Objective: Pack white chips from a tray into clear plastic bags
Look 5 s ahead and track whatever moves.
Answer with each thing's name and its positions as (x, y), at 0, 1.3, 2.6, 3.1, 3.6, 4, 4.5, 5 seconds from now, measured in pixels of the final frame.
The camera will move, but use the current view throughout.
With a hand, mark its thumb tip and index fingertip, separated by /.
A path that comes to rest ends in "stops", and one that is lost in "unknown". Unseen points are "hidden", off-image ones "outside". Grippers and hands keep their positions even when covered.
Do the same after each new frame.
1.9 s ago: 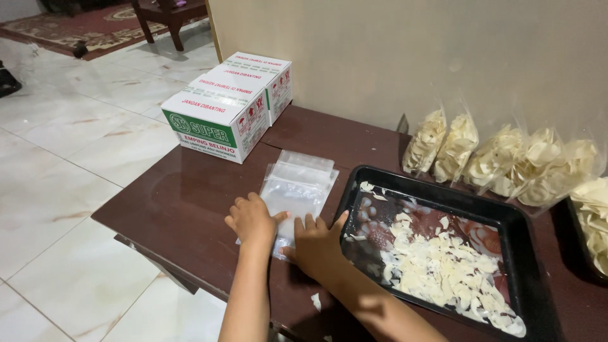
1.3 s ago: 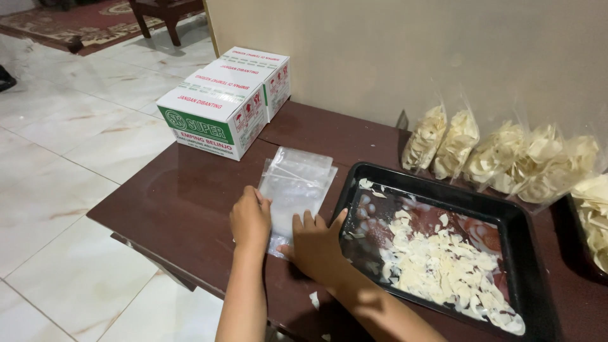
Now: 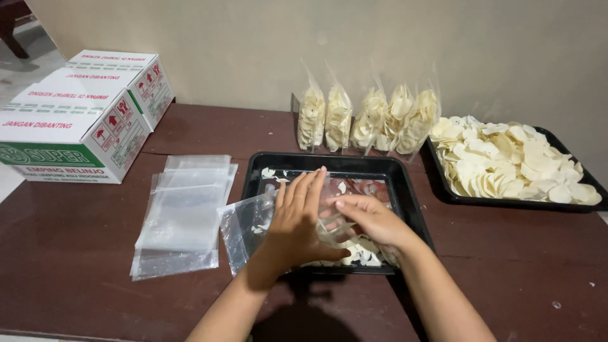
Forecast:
clear plastic zip bag: (280, 223) (301, 213) (341, 196) (362, 203) (367, 197) (377, 188) (380, 177) (380, 170)
black tray with broken chip crumbs: (334, 211) (334, 211) (355, 230) (415, 266) (428, 261) stops
black tray heaped with white chips: (508, 163) (508, 163) (508, 163) (508, 163) (508, 163) (405, 169) (407, 163) (427, 154)
left hand: (353, 245)/(326, 168) (351, 222)/(334, 183) (346, 210)/(327, 155) (380, 208)/(359, 167) (384, 166)/(370, 172) (381, 151)/(371, 172) (381, 147)/(372, 161) (382, 139)/(375, 151)
right hand: (339, 200)/(325, 202) (343, 217)/(335, 216) (429, 243)/(444, 225) (500, 301)/(516, 276) (516, 207)/(525, 202) (479, 182)/(496, 182) (482, 180)/(493, 180) (510, 182)/(513, 180)

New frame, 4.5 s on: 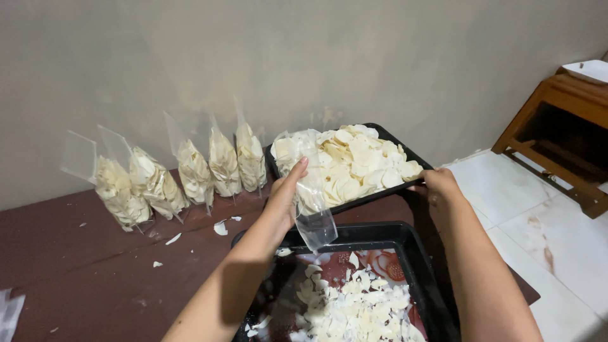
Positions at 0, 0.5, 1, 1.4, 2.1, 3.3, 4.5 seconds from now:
clear plastic zip bag: (309, 195) (307, 188) (262, 262) (165, 297) (157, 309) (167, 302) (172, 316)
black tray with broken chip crumbs: (337, 293) (337, 293) (337, 293) (337, 293) (337, 293) (471, 225) (459, 230)
black tray heaped with white chips: (347, 169) (361, 161) (350, 202) (286, 270) (288, 278) stops
left hand: (307, 162)/(306, 174) (305, 156)/(306, 165) (261, 213)/(278, 207) (151, 319)/(188, 298) (141, 314)/(179, 302) (151, 309)/(184, 298) (159, 334)/(192, 284)
right hand: (422, 175)/(433, 173) (443, 177)/(446, 174) (452, 232)/(457, 219) (387, 299)/(402, 274) outside/(409, 292) (472, 295)/(456, 273) (418, 275)/(427, 261)

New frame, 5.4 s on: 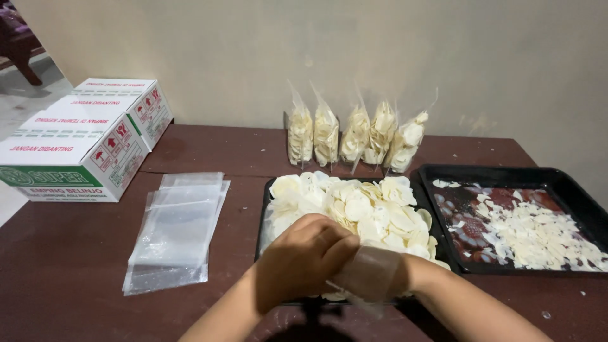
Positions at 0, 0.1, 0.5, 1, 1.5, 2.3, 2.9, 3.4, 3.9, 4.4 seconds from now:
clear plastic zip bag: (337, 255) (333, 250) (334, 237) (330, 240) (329, 240) (330, 242) (326, 247) (325, 246) (324, 244) (318, 254)
left hand: (354, 252)/(352, 241) (355, 244)/(363, 238) (342, 335)/(351, 280) (282, 205)/(276, 183) (260, 194)/(271, 198) (264, 200)/(269, 207) (265, 205)/(269, 208) (266, 206)/(270, 208) (271, 206)/(262, 191) (288, 265)/(309, 216)
right hand: (313, 242)/(308, 222) (295, 236)/(296, 213) (302, 253)/(300, 194) (299, 252)/(304, 191) (297, 248)/(306, 185) (289, 233)/(271, 219) (288, 226)/(282, 197) (290, 235)/(282, 234) (289, 228)/(285, 228) (310, 241)/(295, 243)

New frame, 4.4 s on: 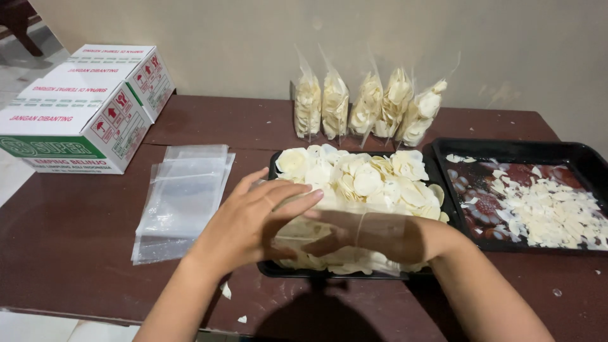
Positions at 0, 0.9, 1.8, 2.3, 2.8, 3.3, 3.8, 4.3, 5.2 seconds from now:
clear plastic zip bag: (328, 233) (285, 193) (282, 179) (287, 188) (287, 188) (283, 186) (290, 178) (283, 186) (286, 185)
small bunch of white chips: hidden (362, 194) (371, 179) (351, 180) (339, 180) hidden hidden hidden hidden
small bunch of white chips: hidden hidden hidden hidden hidden hidden (352, 181) (365, 160) (324, 189)
left hand: (296, 244)/(319, 194) (296, 222)/(304, 153) (290, 196)/(291, 148) (321, 208)/(304, 167) (318, 209)/(304, 168) (298, 197)/(286, 158) (273, 190)/(278, 146) (316, 210)/(285, 153) (312, 209)/(290, 154)
right hand: (320, 219)/(304, 220) (369, 203)/(351, 189) (382, 187)/(370, 177) (333, 190)/(335, 171) (336, 200)/(334, 173) (347, 178)/(359, 147) (350, 178)/(354, 170) (372, 154)/(365, 155) (345, 167)/(351, 171)

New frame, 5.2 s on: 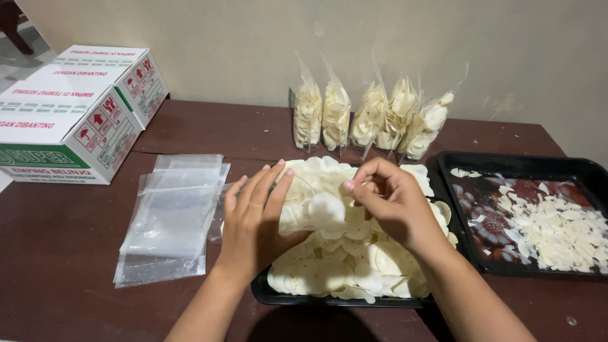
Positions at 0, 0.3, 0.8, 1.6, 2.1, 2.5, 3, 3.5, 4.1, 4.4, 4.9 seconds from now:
clear plastic zip bag: (285, 204) (285, 204) (231, 182) (284, 179) (287, 194) (287, 193) (288, 193) (288, 194) (238, 182) (292, 191) (280, 181)
small bunch of white chips: hidden hidden hidden (362, 188) (368, 165) (358, 175) (360, 171) (355, 173) hidden hidden hidden
small bunch of white chips: hidden hidden hidden hidden hidden hidden hidden hidden hidden (358, 199) (358, 183)
left hand: (312, 229)/(290, 172) (312, 229)/(292, 172) (259, 232)/(180, 112) (320, 202)/(241, 93) (337, 214)/(315, 151) (332, 215)/(315, 151) (333, 214)/(314, 151) (333, 216)/(317, 153) (298, 220)/(218, 134) (332, 242)/(280, 128) (314, 199)/(274, 135)
right hand: (349, 187)/(354, 191) (342, 194)/(336, 188) (386, 164)/(380, 161) (367, 186)/(366, 182) (381, 169)/(391, 168) (376, 174)/(378, 172) (377, 173)/(378, 168) (373, 171)/(386, 162) (400, 158)/(390, 156) (360, 219)/(375, 189) (375, 183)/(372, 181)

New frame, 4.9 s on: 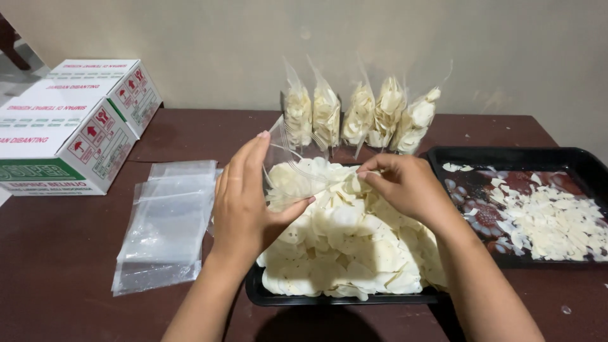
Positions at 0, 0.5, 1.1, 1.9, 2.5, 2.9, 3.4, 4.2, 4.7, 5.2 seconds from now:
clear plastic zip bag: (271, 181) (283, 194) (263, 169) (285, 198) (289, 200) (262, 172) (210, 180) (233, 182) (238, 182) (280, 203)
small bunch of white chips: (350, 181) (337, 182) hidden hidden hidden hidden hidden hidden hidden hidden
small bunch of white chips: hidden hidden (333, 228) (372, 180) (352, 193) hidden hidden hidden hidden hidden
small bunch of white chips: hidden hidden hidden hidden hidden hidden (360, 198) (328, 225) (346, 207) (355, 182)
left hand: (305, 197)/(262, 135) (338, 210)/(305, 154) (303, 196)/(227, 132) (338, 213)/(311, 158) (339, 218)/(318, 163) (302, 195)/(226, 128) (253, 213)/(188, 134) (278, 224)/(219, 140) (289, 216)/(217, 138) (328, 214)/(302, 157)
right hand: (366, 179)/(363, 177) (357, 173)/(355, 170) (339, 248)/(326, 218) (369, 171)/(377, 167) (356, 176)/(364, 164) (351, 214)/(362, 222) (366, 200)/(358, 182) (334, 235)/(321, 219) (353, 211)/(350, 202) (370, 188)/(364, 171)

